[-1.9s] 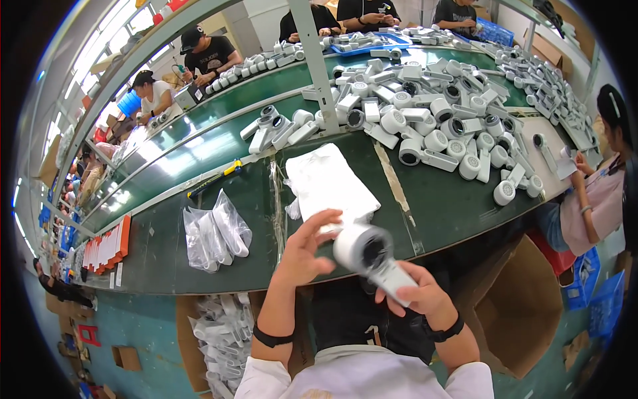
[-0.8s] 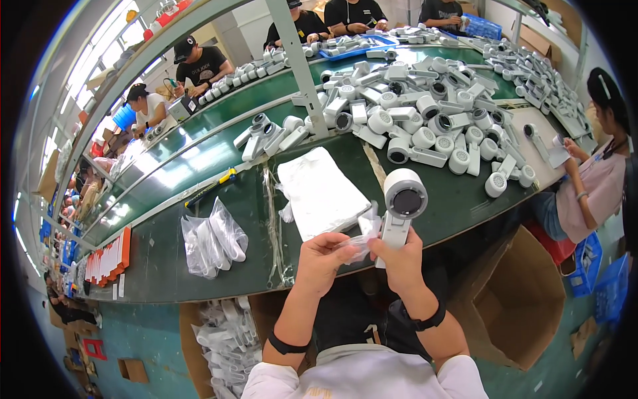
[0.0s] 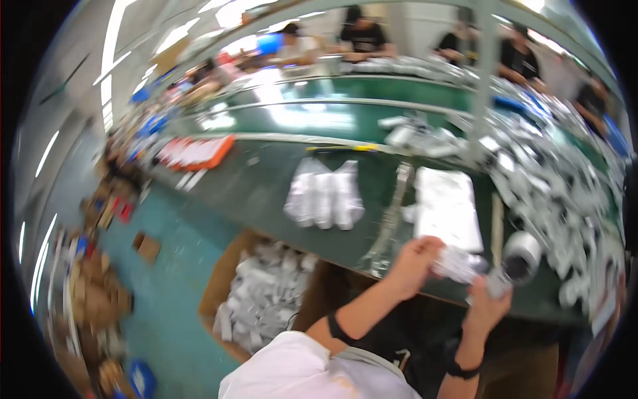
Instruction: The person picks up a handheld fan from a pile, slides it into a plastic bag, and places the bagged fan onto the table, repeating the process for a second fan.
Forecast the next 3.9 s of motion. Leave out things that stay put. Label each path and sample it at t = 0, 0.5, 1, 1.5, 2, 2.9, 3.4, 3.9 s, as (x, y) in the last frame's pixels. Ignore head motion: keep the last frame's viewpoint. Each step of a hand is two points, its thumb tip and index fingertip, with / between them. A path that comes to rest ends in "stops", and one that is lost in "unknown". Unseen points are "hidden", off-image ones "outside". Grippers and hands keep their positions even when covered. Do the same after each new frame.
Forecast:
white handheld fan: (511, 267) (508, 265) (497, 264) (483, 260) (490, 260) (451, 303) (457, 280) (472, 257)
clear plastic bag: (459, 264) (453, 261) (464, 256) (454, 250) (453, 259) (461, 272) (456, 274) (476, 250)
left hand: (435, 243)/(439, 245) (434, 253)/(436, 244) (442, 261)/(447, 256) (432, 262)/(433, 253) (431, 262)/(435, 259) (450, 255)/(453, 253) (452, 272)/(461, 263) (457, 307)/(466, 300)
right hand: (477, 276)/(491, 273) (472, 273)/(487, 261) (462, 272)/(475, 263) (450, 268)/(465, 259) (457, 266)/(471, 259) (457, 320)/(472, 281) (455, 296)/(472, 272) (463, 279)/(481, 262)

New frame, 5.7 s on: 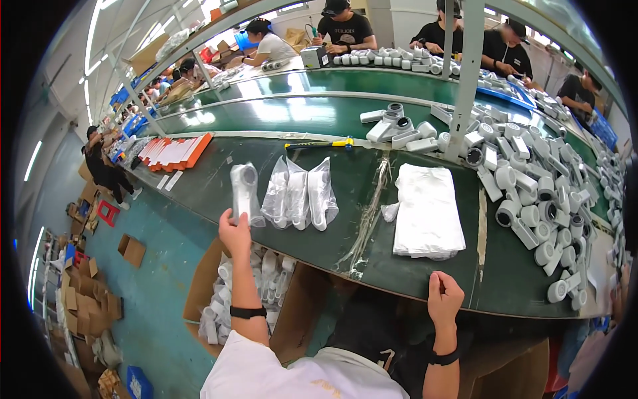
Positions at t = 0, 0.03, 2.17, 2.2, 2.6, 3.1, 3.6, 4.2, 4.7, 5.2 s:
white handheld fan: (244, 195) (246, 194) (255, 193) (253, 193) (245, 196) (228, 207) (196, 287) (209, 321) hidden hidden
clear plastic bag: (246, 197) (248, 196) (253, 196) (251, 196) (243, 198) (228, 208) (196, 287) (209, 321) hidden hidden
bunch of bagged white fans: (300, 194) (300, 194) (296, 194) (294, 195) (284, 201) (266, 208) (226, 282) (239, 302) hidden hidden
left hand: (242, 214)/(229, 210) (246, 213)/(233, 209) (294, 215)/(288, 205) (291, 217)/(285, 208) (281, 223)/(274, 210) (266, 231)/(255, 221) (234, 305)/(223, 300) (253, 330)/(248, 318) (228, 305)/(221, 304) (163, 332)/(152, 310)

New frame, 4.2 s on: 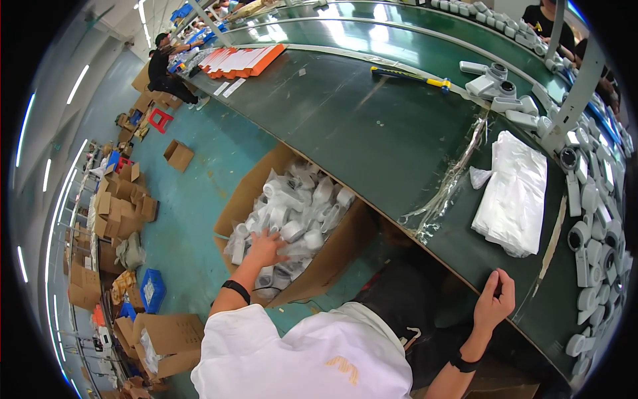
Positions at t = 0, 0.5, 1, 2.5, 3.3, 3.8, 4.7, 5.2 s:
left hand: (285, 258)/(283, 244) (266, 228)/(260, 225) (178, 257)/(169, 229) (217, 262)/(201, 260) (221, 303)/(218, 304) (278, 354)/(278, 354) (279, 284)/(270, 274) (337, 226)/(334, 212)
right hand: (497, 273)/(499, 271) (495, 272)/(497, 270) (492, 268)/(494, 267) (504, 272)/(507, 268) (506, 267)/(509, 262) (507, 267)/(509, 262) (504, 273)/(507, 269) (495, 271)/(497, 271)

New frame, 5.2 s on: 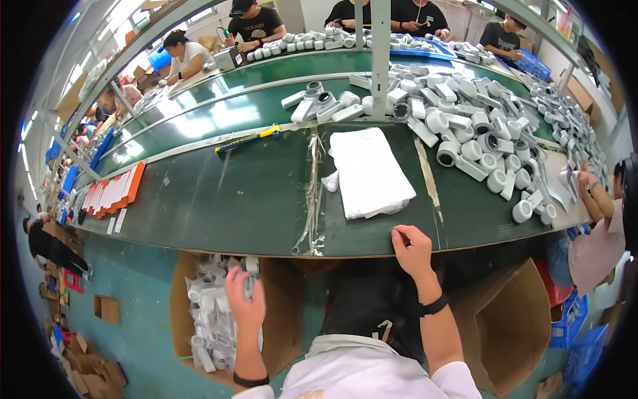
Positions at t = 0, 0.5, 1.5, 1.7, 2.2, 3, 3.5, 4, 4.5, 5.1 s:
white handheld fan: (460, 161) (460, 161) (460, 161) (460, 164) (454, 179) (418, 220) (389, 218) (395, 199) (401, 198) (360, 195)
clear plastic bag: hidden hidden hidden hidden (374, 170) (373, 170) (373, 173) (386, 188) (398, 198) (368, 196)
left hand: (257, 286)/(247, 277) (276, 244)/(266, 236) (314, 214)/(308, 205) (346, 212)/(342, 198) (374, 199)/(372, 197) (373, 180)/(373, 174) (373, 181)/(374, 178) (383, 196)/(389, 191) (384, 225)/(384, 212) (373, 226)/(372, 209)
right hand: (396, 231)/(398, 230) (399, 229)/(399, 225) (471, 186)/(482, 170) (470, 189)/(479, 171) (460, 202)/(458, 198) (417, 231)/(413, 221) (399, 227)/(406, 190) (399, 213)/(404, 194) (407, 202)/(408, 190) (414, 211)/(414, 200)

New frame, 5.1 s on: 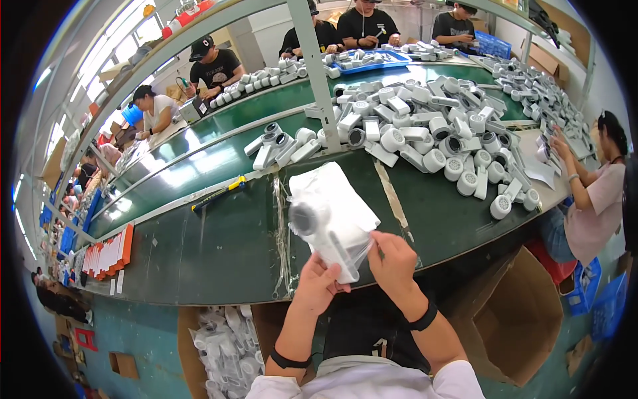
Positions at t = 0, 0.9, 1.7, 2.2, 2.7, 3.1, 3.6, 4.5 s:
white handheld fan: (322, 237) (228, 244) stops
clear plastic bag: (329, 237) (227, 244) stops
white handheld fan: (403, 148) (403, 148) (402, 149) (392, 150) (411, 227) (399, 235) (366, 255) (359, 248)
left hand: (339, 265)/(338, 247) (239, 261)/(225, 257) (303, 258)/(301, 256) (307, 256)/(303, 252) (340, 238)/(337, 236) (334, 224)/(334, 218) (336, 224)/(336, 220) (328, 222)/(327, 216)
right hand: (376, 242)/(374, 232) (385, 249)/(384, 246) (411, 174)/(416, 156) (403, 170)/(409, 161) (417, 244)/(414, 237) (400, 255)/(399, 246) (379, 271)/(380, 238) (373, 259)/(374, 228)

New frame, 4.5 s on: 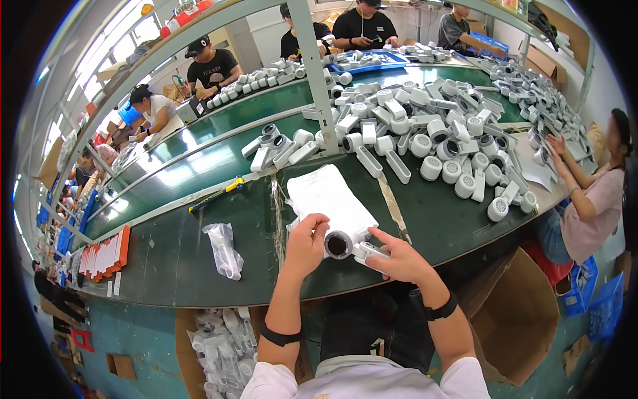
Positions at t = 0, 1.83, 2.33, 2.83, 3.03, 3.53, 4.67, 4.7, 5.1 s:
white handheld fan: (357, 250) (352, 244) (359, 224) (347, 236) (327, 244) (196, 257) (211, 249) stops
clear plastic bag: (332, 213) (337, 230) (357, 214) (347, 233) (326, 243) (198, 259) (210, 251) stops
white handheld fan: (392, 157) (392, 157) (392, 157) (392, 157) (392, 157) (392, 157) (407, 158) (410, 160) (418, 225)
left hand: (326, 225)/(325, 219) (336, 239)/(341, 232) (364, 255)/(366, 248) (353, 260)/(348, 244) (342, 263)/(338, 246) (211, 281)/(200, 278) (351, 256)/(345, 243) (350, 255)/(344, 244) (347, 242)/(344, 240)
right hand: (371, 262)/(372, 230) (366, 259)/(359, 229) (361, 245)/(371, 222) (357, 254)/(367, 236) (359, 249)/(364, 240) (347, 274)/(347, 270) (412, 186)/(409, 183) (413, 193)/(411, 186) (400, 261)/(403, 233)

